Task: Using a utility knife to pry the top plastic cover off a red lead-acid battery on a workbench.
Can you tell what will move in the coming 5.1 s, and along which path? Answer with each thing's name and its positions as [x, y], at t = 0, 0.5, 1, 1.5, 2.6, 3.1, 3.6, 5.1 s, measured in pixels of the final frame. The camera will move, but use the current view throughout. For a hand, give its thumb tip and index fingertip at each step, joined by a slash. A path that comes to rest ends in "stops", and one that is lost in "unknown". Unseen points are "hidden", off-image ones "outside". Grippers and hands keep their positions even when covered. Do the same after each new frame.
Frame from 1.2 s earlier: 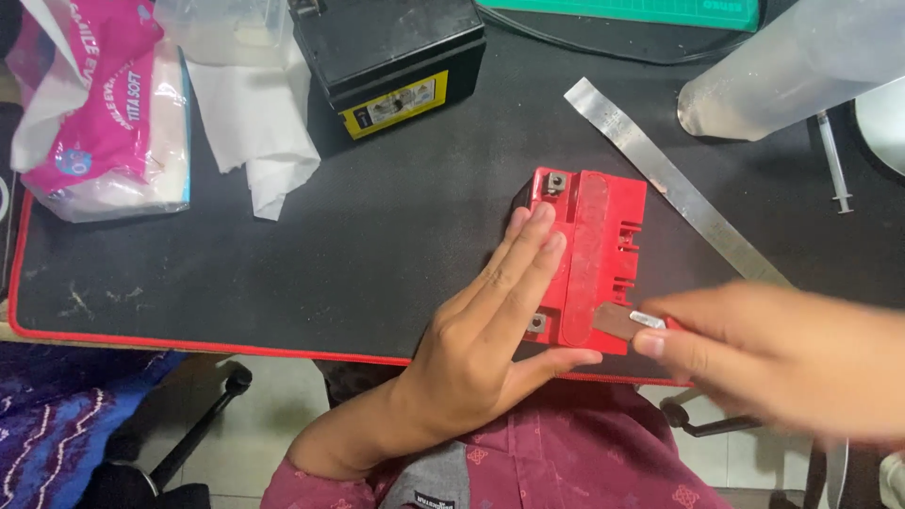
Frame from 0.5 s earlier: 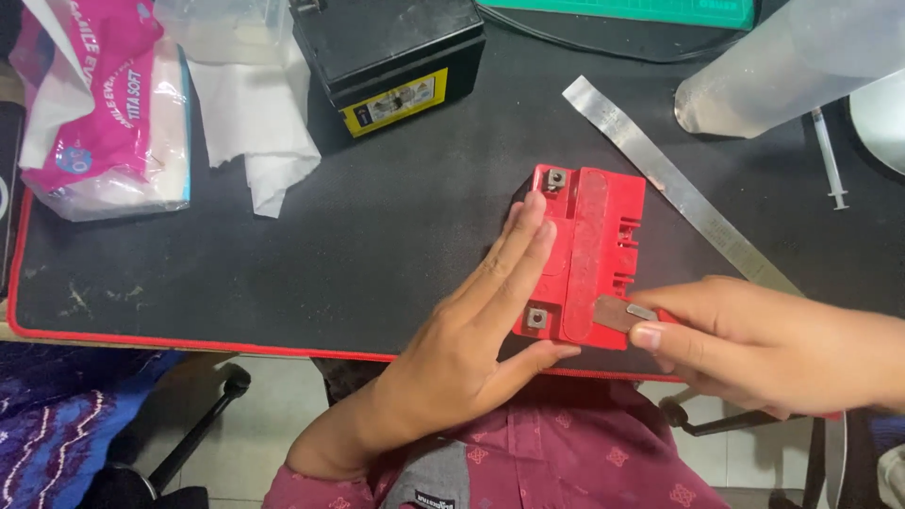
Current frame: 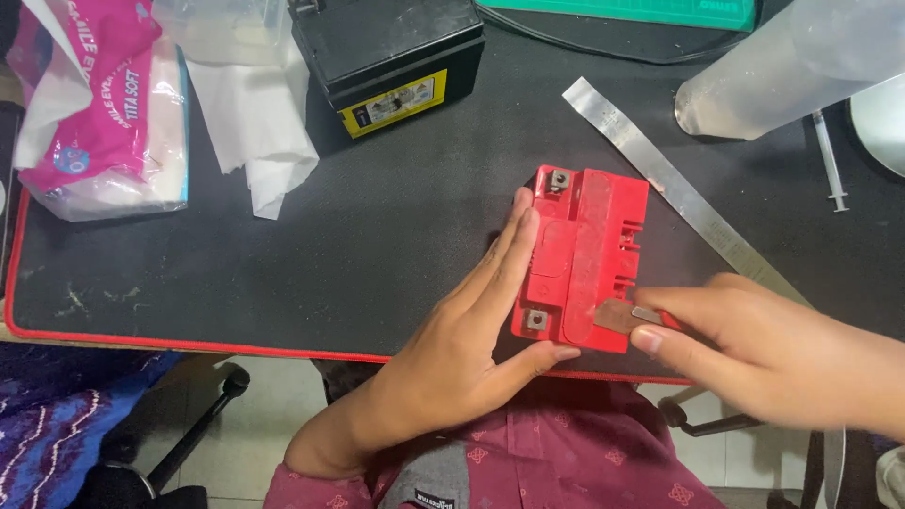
red utility knife: [690, 332] [696, 346] [682, 358] [756, 323] [837, 298] stops
left hand: [571, 349]/[530, 215] [575, 353]/[535, 218] [577, 350]/[535, 219] [570, 335]/[593, 298] [556, 312]/[545, 372] [556, 322]/[545, 379] [564, 303]/[547, 365] [546, 249]/[539, 296]
right hand: [637, 334]/[645, 366] [648, 338]/[708, 398] [636, 341]/[636, 391] [720, 337]/[715, 313] [591, 362]/[645, 186] [595, 362]/[653, 189] [599, 356]/[642, 195] [597, 362]/[657, 213]

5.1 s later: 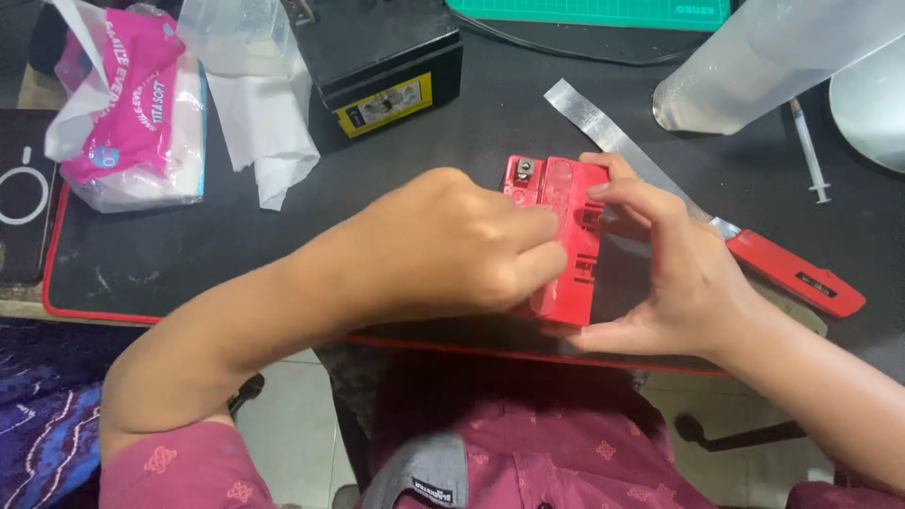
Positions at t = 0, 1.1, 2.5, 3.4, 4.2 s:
red lead-acid battery: [549, 240] [543, 265] [553, 252] [545, 251] [534, 253]
red plastic battery cover strip: [552, 233] [517, 285] hidden hidden hidden
left hand: [503, 225]/[494, 266] [518, 337]/[513, 229] [466, 294]/[469, 277] [474, 308]/[519, 205] [516, 317]/[536, 193]
right hand: [558, 334]/[600, 190] [490, 308]/[508, 252] [450, 250]/[472, 240] [492, 225]/[497, 237] [535, 256]/[537, 232]

